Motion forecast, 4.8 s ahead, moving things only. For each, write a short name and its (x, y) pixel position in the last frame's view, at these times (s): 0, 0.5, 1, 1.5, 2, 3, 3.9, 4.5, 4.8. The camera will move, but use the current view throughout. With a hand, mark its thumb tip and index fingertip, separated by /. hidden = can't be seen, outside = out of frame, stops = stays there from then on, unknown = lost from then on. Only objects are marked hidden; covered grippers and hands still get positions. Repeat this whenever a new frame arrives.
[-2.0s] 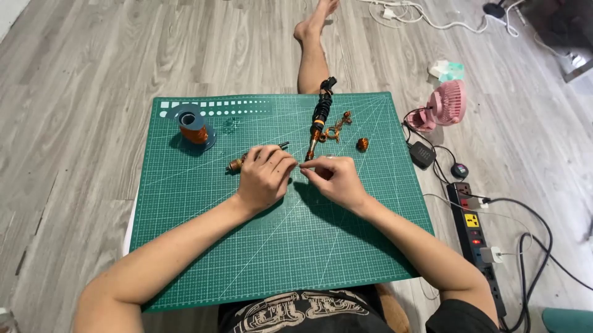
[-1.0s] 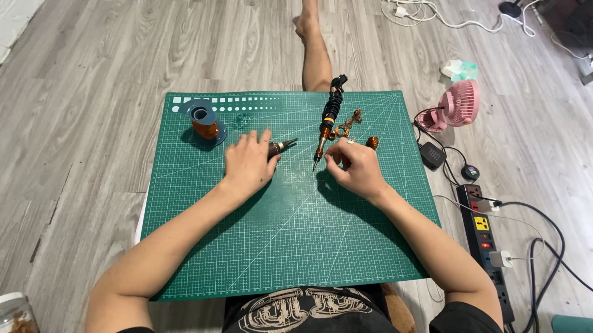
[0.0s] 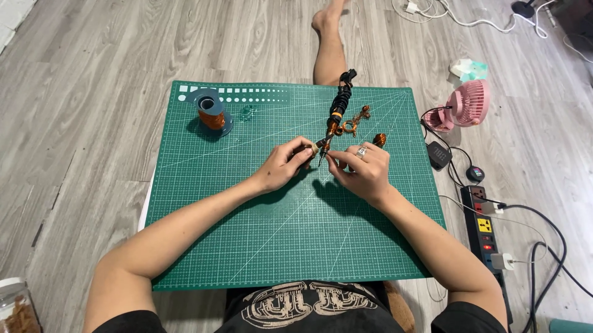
dark-handled screwdriver with brass collar: (310, 149) (297, 145) (290, 140) (302, 150) (300, 145) (306, 151) (306, 154) (307, 161) (309, 170)
left hand: (309, 149)/(317, 154) (311, 155)/(311, 152) (311, 156)/(304, 143) (319, 172)/(315, 158) (308, 153)/(311, 141) (310, 151)/(310, 150) (311, 155)/(310, 155) (316, 162)/(313, 160) (320, 174)/(317, 169)
right hand: (332, 151)/(330, 155) (332, 154)/(331, 157) (326, 159)/(330, 162) (326, 163)/(327, 162) (332, 155)/(333, 155) (322, 160)/(326, 162) (321, 160)/(321, 162) (325, 160)/(325, 166) (324, 161)/(326, 165)

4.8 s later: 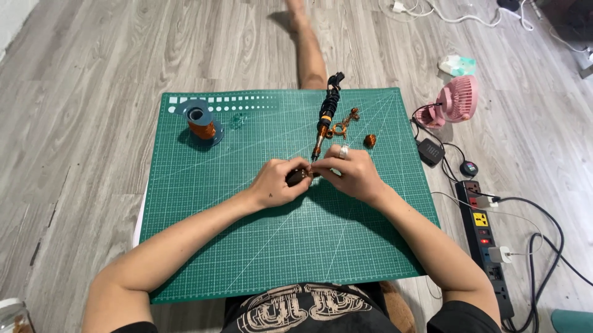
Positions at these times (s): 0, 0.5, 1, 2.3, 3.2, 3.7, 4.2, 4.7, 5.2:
dark-handled screwdriver with brass collar: (300, 175) (303, 184) (299, 178) (306, 183) (303, 178) (292, 162) (303, 180) (295, 165) (302, 176)
left hand: (312, 178)/(309, 173) (311, 186)/(307, 177) (309, 177)/(309, 172) (313, 183)/(314, 167) (311, 179)/(305, 166) (299, 158)/(298, 155) (310, 182)/(308, 169) (303, 162)/(301, 159) (311, 178)/(309, 166)

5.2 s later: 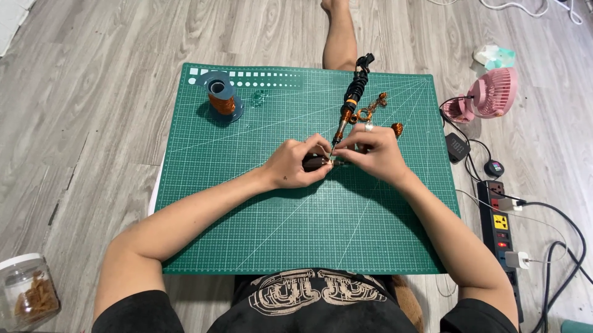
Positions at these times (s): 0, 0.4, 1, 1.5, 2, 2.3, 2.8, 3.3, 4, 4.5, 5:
dark-handled screwdriver with brass collar: (321, 162) (312, 145) (317, 157) (318, 157) (312, 139) (311, 133) (311, 136) (313, 137) (319, 157) (323, 169) (316, 154)
left hand: (330, 164)/(329, 152) (320, 144)/(321, 141) (326, 158)/(327, 153) (327, 159)/(326, 154) (317, 135)/(320, 134) (311, 129)/(313, 128) (313, 130)/(315, 130) (312, 129)/(316, 130) (329, 164)/(326, 153) (329, 174)/(327, 156) (323, 156)/(321, 148)
right hand: (335, 151)/(338, 149) (330, 153)/(328, 153) (331, 152)/(335, 156) (330, 149)/(336, 154) (335, 148)/(337, 151) (337, 146)/(340, 147) (332, 163)/(328, 160) (333, 163)/(328, 160) (336, 153)/(330, 158) (338, 152)/(341, 150) (333, 158)/(335, 156)

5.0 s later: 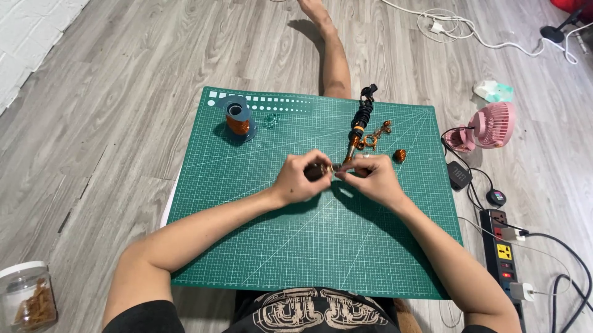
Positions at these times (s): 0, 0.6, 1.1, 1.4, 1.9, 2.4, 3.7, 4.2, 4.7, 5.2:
dark-handled screwdriver with brass collar: (322, 171) (329, 184) (322, 162) (326, 175) (332, 188) (324, 166) (326, 168) (327, 179) (330, 192) (333, 192)
left hand: (329, 174)/(327, 166) (334, 186)/(332, 173) (329, 165)/(323, 157) (333, 176)/(329, 168) (334, 191)/(337, 180) (332, 167)/(328, 160) (331, 168)/(328, 162) (330, 181)/(332, 169) (333, 197)/(337, 184) (338, 198)/(342, 187)

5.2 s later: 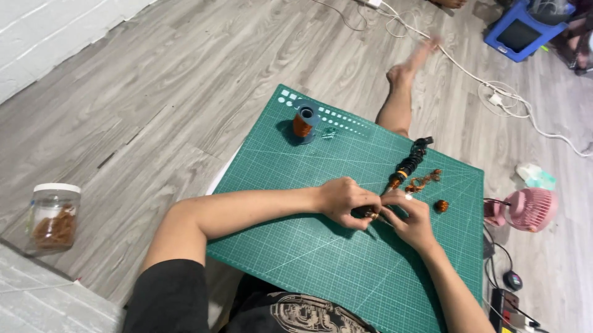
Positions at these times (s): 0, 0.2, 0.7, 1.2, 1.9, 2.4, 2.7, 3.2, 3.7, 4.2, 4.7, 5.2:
dark-handled screwdriver with brass collar: (368, 213) (359, 195) (360, 172) (361, 172) (363, 198) (363, 189) (363, 182) (364, 176) (362, 175) (361, 173) (362, 178) (359, 189)
orange soldering iron with wrapped black cord: (406, 168) (406, 168) (397, 157) (402, 156) (412, 163) (409, 157) (410, 159) (402, 161) (399, 160) (403, 161) stops
left hand: (371, 220)/(377, 210) (363, 202)/(366, 194) (368, 173)/(364, 168) (367, 177)/(363, 169) (365, 198)/(363, 191) (370, 202)/(383, 201) (371, 190)/(374, 176) (368, 180)/(377, 165) (368, 177)/(368, 168) (367, 174)/(356, 163) (360, 181)/(351, 168) (365, 201)/(357, 190)
right hand: (378, 207)/(376, 204) (370, 193)/(367, 191) (364, 194)/(368, 185) (359, 206)/(365, 181) (377, 191)/(376, 195) (388, 189)/(384, 186) (386, 190)/(385, 189) (376, 191)/(368, 188) (373, 190)/(367, 190) (371, 194)/(362, 194) (372, 197)/(367, 195) (379, 191)/(376, 192)

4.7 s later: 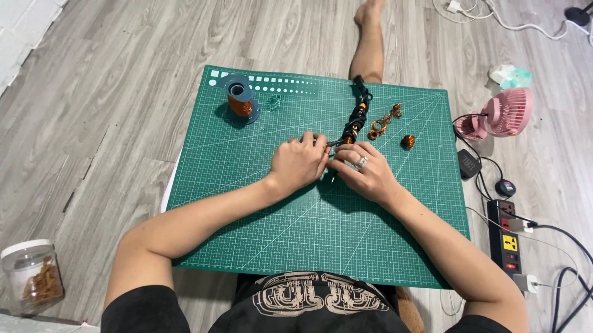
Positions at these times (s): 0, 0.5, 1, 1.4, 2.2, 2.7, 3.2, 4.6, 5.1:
dark-handled screwdriver with brass collar: (326, 145) (325, 158) (325, 171) (317, 159) (321, 137) (326, 136) (339, 147) (343, 163) (351, 188)
orange soldering iron with wrapped black cord: (353, 126) (356, 122) (353, 122) (349, 126) (349, 121) (350, 116) (354, 112) (371, 103) (358, 114)
left hand: (325, 149)/(314, 138) (334, 169)/(325, 159) (325, 167)/(325, 170) (320, 149)/(320, 164) (323, 140)/(332, 132) (332, 143)/(335, 127) (339, 154)/(346, 139) (344, 169)/(346, 153) (346, 190)/(354, 182)
right hand: (335, 165)/(331, 163) (342, 157)/(337, 159) (342, 151)/(336, 156) (337, 162)/(335, 168) (337, 163)/(337, 155) (339, 165)/(337, 154) (346, 156)/(346, 150) (358, 134)/(367, 128) (348, 144)/(347, 147)

